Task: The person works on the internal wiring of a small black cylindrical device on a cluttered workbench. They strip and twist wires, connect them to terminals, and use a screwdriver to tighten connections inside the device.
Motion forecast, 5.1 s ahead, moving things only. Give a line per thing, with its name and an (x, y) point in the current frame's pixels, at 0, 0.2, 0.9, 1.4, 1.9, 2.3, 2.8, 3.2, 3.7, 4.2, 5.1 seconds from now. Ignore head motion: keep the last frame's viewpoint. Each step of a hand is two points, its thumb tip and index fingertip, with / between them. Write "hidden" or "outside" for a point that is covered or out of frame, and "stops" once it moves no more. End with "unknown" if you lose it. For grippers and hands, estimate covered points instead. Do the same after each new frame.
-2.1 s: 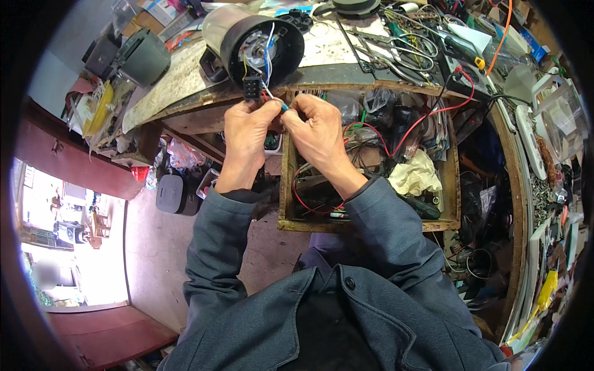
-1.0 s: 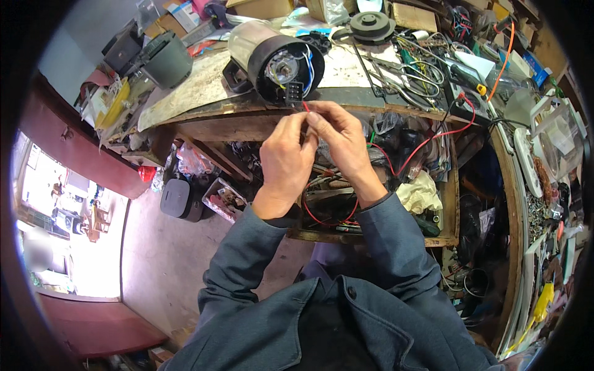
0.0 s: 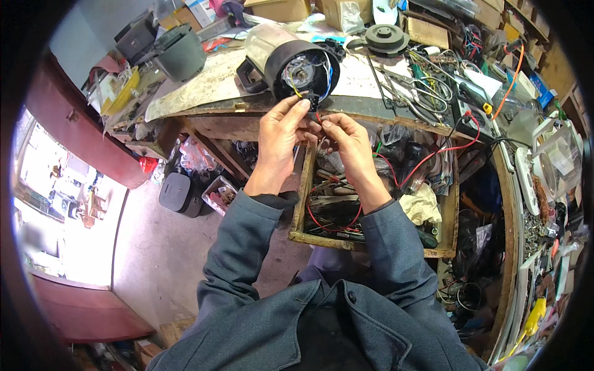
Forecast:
black power socket with wires: (310, 101) (304, 105) (290, 103) (289, 113) (290, 111) (304, 109) stops
long screwdriver with black and yellow handle: (459, 83) (459, 83) (459, 83) (463, 86) (478, 86) (419, 158) (401, 165) stops
left hand: (302, 103)/(308, 99) (292, 98)/(301, 97) (279, 89)/(291, 90) (285, 96)/(295, 97) (285, 95)/(296, 98) (297, 95)/(306, 99) (293, 95)/(301, 100) (293, 96)/(301, 101) (292, 96)/(299, 101) stops
right hand: (326, 122)/(320, 124) (320, 126)/(314, 125) (380, 127)/(379, 119) (477, 108)/(483, 93) (493, 101)/(498, 96) (463, 216)/(470, 203) (435, 215)/(445, 200) unknown

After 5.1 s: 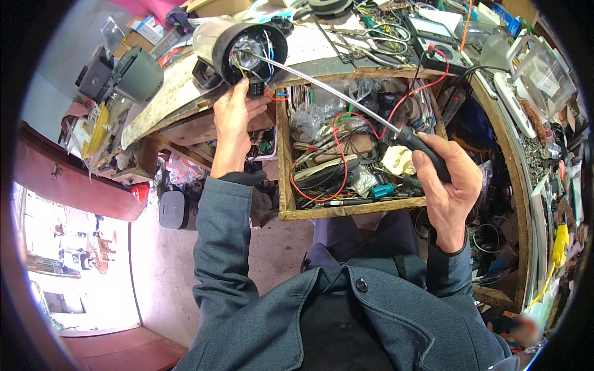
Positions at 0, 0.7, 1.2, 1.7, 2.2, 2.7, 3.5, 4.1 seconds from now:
left hand: (246, 80)/(254, 83) (243, 79)/(252, 80) (244, 79)/(255, 81) (196, 44)/(195, 46) (216, 22)/(203, 26) (216, 20)/(205, 24) (216, 19)/(200, 25) (202, 54)/(204, 50)
right hand: (418, 155)/(425, 138) (432, 143)/(393, 133) (419, 163)/(399, 124) (427, 147)/(389, 125) (418, 152)/(385, 127) (415, 164)/(392, 130) (442, 163)/(436, 121) (450, 172)/(460, 135)

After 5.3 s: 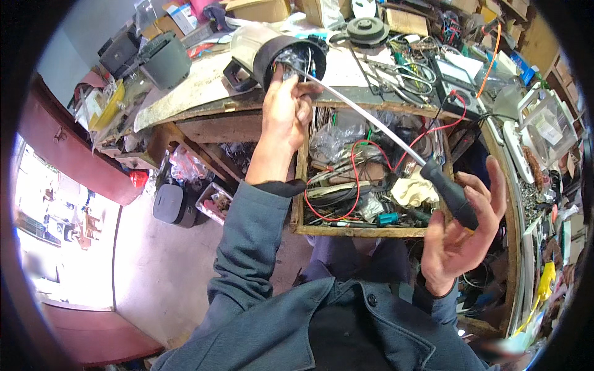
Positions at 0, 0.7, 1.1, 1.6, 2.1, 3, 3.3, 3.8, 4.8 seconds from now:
black power socket with wires: (291, 79) (289, 76) (290, 76) (289, 75) (288, 76) (288, 76) (290, 76) (292, 68) (305, 113)
long screwdriver with black and yellow handle: (395, 138) (389, 137) (395, 134) (400, 133) (397, 132) (398, 132) (387, 135) (395, 135) (433, 110)
left hand: (294, 76)/(287, 61) (294, 78)/(294, 65) (294, 77)/(295, 64) (293, 78)/(286, 64) (292, 77)/(291, 65) (292, 76)/(294, 71) (288, 75)/(295, 75) (282, 68)/(290, 63) (302, 111)/(307, 108)
right hand: (447, 208)/(468, 182) (454, 211)/(468, 180) (453, 205)/(467, 180) (456, 199)/(469, 176) (451, 205)/(470, 180) (450, 194)/(464, 176) (437, 193)/(447, 178) (449, 189)/(453, 176) (483, 178)/(483, 166)

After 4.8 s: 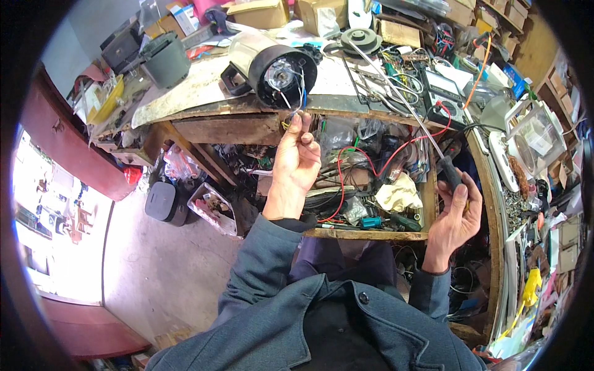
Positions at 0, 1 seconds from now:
long screwdriver with black and yellow handle: (418, 121) (392, 92)
left hand: (293, 117)/(298, 115) (302, 132)/(309, 125)
right hand: (464, 186)/(465, 175) (393, 117)/(396, 99)

